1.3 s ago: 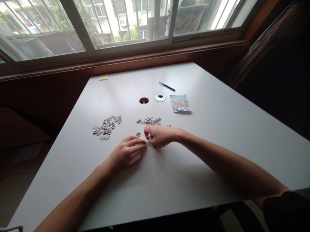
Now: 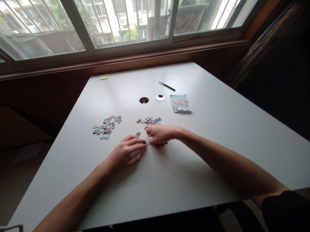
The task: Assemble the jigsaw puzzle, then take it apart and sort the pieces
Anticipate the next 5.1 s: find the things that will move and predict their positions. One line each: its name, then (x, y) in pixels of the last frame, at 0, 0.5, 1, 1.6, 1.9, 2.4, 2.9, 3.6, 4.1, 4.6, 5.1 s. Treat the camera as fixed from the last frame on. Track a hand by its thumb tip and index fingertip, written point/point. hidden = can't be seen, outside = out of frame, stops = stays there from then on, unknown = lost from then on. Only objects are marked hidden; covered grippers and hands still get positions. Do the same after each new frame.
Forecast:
reddish multicolored puzzle piece: (138, 134) (138, 134) (138, 134) (138, 134) (138, 134) (138, 134) (133, 122) (134, 127) (135, 130) stops
multicolored puzzle piece: hidden hidden hidden hidden hidden (153, 121) (160, 116) (169, 117) hidden hidden hidden
left hand: (140, 152)/(149, 148) (140, 153)/(148, 148) (140, 153)/(148, 149) (141, 152)/(147, 148) (141, 151)/(147, 148) (138, 136)/(139, 132) (133, 123)/(132, 122) (140, 120)/(141, 118) (136, 117)/(135, 117) (138, 121)/(136, 121) (142, 123)/(142, 123)
right hand: (155, 146)/(154, 140) (152, 145)/(153, 138) (150, 146)/(156, 137) (165, 109)/(172, 108) (173, 100)/(178, 102) (154, 128)/(151, 122) (161, 114)/(160, 115) (170, 116)/(167, 116) (164, 117)/(161, 117) (157, 121)/(156, 119) (158, 122)/(157, 121)

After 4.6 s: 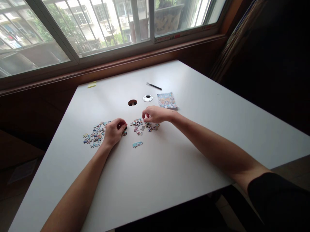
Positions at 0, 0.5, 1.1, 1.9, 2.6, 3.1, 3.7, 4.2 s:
dark patterned puzzle piece: hidden (145, 120) (144, 113) (152, 115) (154, 115) hidden hidden hidden
multicolored puzzle piece: hidden (132, 126) (126, 123) stops
multicolored puzzle piece: hidden hidden hidden hidden hidden hidden (139, 121) (146, 113)
left hand: (126, 124)/(125, 125) (131, 126)/(131, 126) (126, 123)/(125, 122) (125, 123)/(127, 121) (124, 123)/(126, 121) (132, 130)/(137, 127) (124, 121)/(124, 117) (124, 124)/(129, 123)
right hand: (145, 121)/(144, 120) (146, 123)/(146, 122) (145, 115)/(146, 114) (155, 114)/(152, 114) (155, 115)/(153, 114) (151, 113)/(147, 115) (140, 121)/(140, 122) (148, 113)/(147, 114)

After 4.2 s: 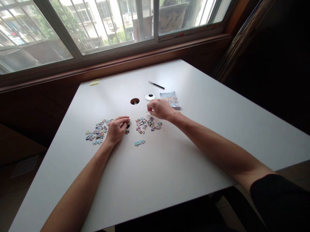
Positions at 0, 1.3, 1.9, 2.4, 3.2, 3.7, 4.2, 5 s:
left hand: (127, 122)/(131, 121) (133, 127)/(139, 122) (133, 127)/(137, 122) (135, 130)/(140, 126) (133, 128)/(136, 126) (135, 128)/(138, 126) (133, 126)/(136, 126) (133, 125)/(135, 127)
right hand: (150, 112)/(150, 113) (153, 108)/(151, 108) (152, 119)/(150, 118) (151, 119)/(149, 119) (152, 116)/(148, 117) (152, 117)/(150, 118) (154, 120)/(152, 120) (153, 117)/(151, 117)

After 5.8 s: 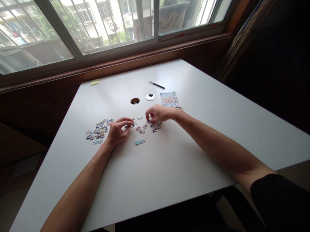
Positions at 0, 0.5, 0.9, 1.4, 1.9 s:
right hand: (153, 122)/(149, 121) (150, 116)/(149, 118) (150, 115)/(149, 117) (150, 121)/(149, 121) (158, 126)/(156, 124)

